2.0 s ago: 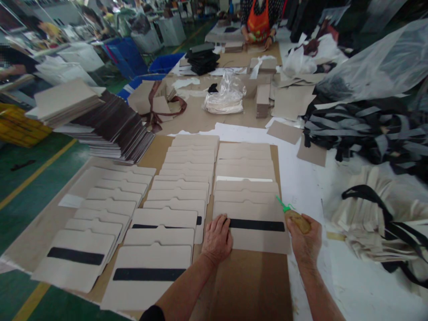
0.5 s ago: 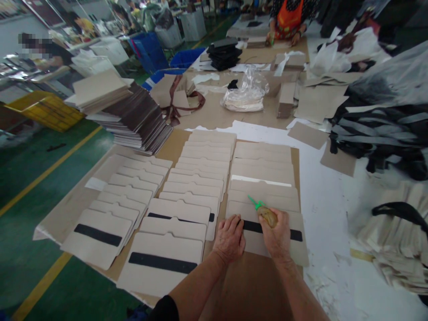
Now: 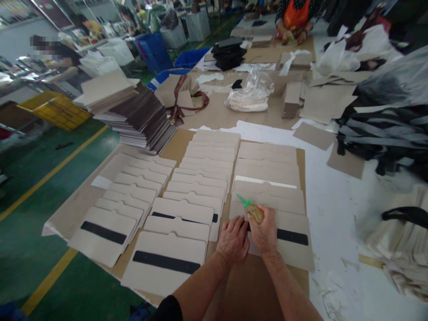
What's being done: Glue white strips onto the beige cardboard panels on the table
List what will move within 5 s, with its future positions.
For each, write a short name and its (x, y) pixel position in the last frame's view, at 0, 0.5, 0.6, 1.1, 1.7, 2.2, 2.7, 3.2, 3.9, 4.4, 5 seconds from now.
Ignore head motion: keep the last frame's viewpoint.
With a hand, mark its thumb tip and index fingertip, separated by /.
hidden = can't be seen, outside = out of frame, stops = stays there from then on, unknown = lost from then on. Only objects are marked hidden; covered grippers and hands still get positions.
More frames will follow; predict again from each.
glue bottle with green nozzle: (255, 212) (272, 215) (292, 218) (322, 218) (300, 211) (285, 206) (264, 200) (255, 201) (315, 196) (308, 193) (288, 186)
right hand: (251, 213)/(258, 207) (267, 214)/(274, 211) (286, 216)/(294, 215) (312, 214)/(327, 216) (293, 209)/(304, 207) (278, 205)/(288, 202) (258, 201)/(266, 197) (250, 200)/(256, 195) (307, 192)/(319, 195) (302, 190)/(313, 191) (281, 184)/(291, 183)

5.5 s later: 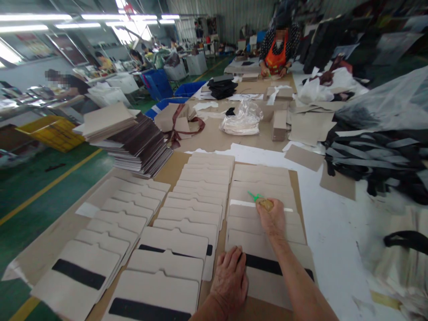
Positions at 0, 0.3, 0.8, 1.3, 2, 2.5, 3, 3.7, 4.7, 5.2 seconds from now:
glue bottle with green nozzle: (265, 204) (254, 202) (255, 203) (310, 219) (309, 211) (310, 207) (307, 204) (285, 197) (251, 190) (282, 189)
left hand: (241, 273)/(247, 256) (241, 274)/(247, 256) (242, 276)/(246, 258) (238, 243)/(244, 238) (228, 199)/(234, 197) stops
right hand: (260, 203)/(267, 200) (249, 201)/(256, 198) (251, 200)/(258, 198) (305, 213)/(312, 213) (303, 205)/(313, 206) (302, 202)/(313, 204) (300, 201)/(310, 200) (279, 196)/(288, 195) (247, 190)/(253, 187) (276, 187)/(285, 187)

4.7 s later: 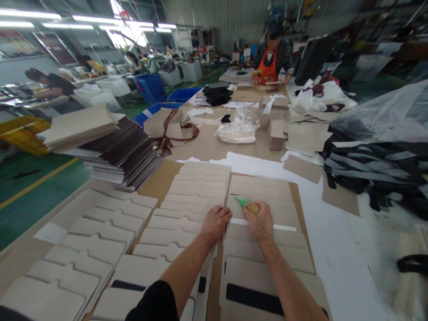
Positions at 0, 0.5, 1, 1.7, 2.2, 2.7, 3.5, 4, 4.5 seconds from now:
glue bottle with green nozzle: (251, 208) (286, 207) (304, 208) (276, 200) (257, 196) (248, 194) (302, 196) (286, 192) (269, 189)
right hand: (247, 208)/(254, 204) (279, 204)/(288, 204) (297, 205)/(307, 205) (271, 199)/(279, 196) (252, 195)/(260, 192) (243, 193)/(250, 191) (295, 192)/(305, 194) (280, 190)/(288, 190) (264, 188)/(271, 186)

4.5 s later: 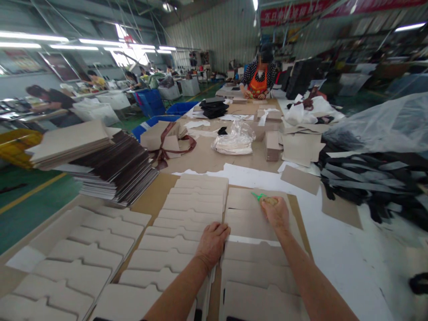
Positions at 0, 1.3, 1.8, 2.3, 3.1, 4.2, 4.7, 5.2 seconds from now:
glue bottle with green nozzle: (268, 202) hidden hidden outside outside outside stops
left hand: (226, 237)/(231, 230) (228, 238)/(229, 236) (133, 307)/(131, 317) outside outside outside outside outside

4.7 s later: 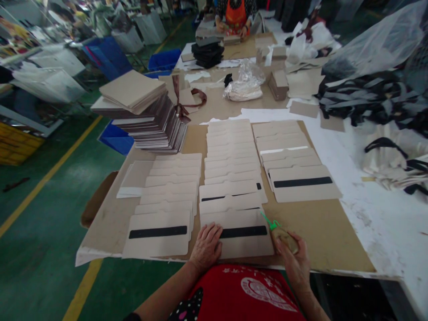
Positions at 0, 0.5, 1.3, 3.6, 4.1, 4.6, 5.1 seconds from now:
glue bottle with green nozzle: (283, 237) (283, 237) (256, 234) (267, 216) (245, 217) (226, 216) (223, 216)
left hand: (217, 242)/(223, 229) (217, 242)/(223, 229) (217, 243)/(223, 229) (209, 243)/(213, 229) stops

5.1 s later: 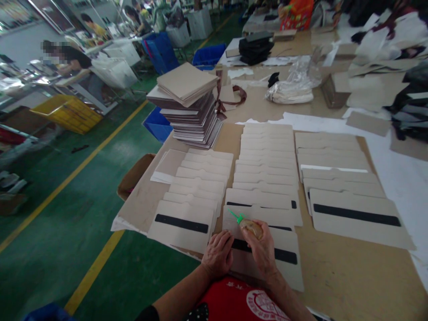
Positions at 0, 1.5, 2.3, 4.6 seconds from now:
glue bottle with green nozzle: (251, 227) (270, 214) (246, 209) (268, 199)
right hand: (246, 227)/(252, 222) (264, 213)/(272, 209) (243, 208)/(249, 204) (263, 197)/(270, 194)

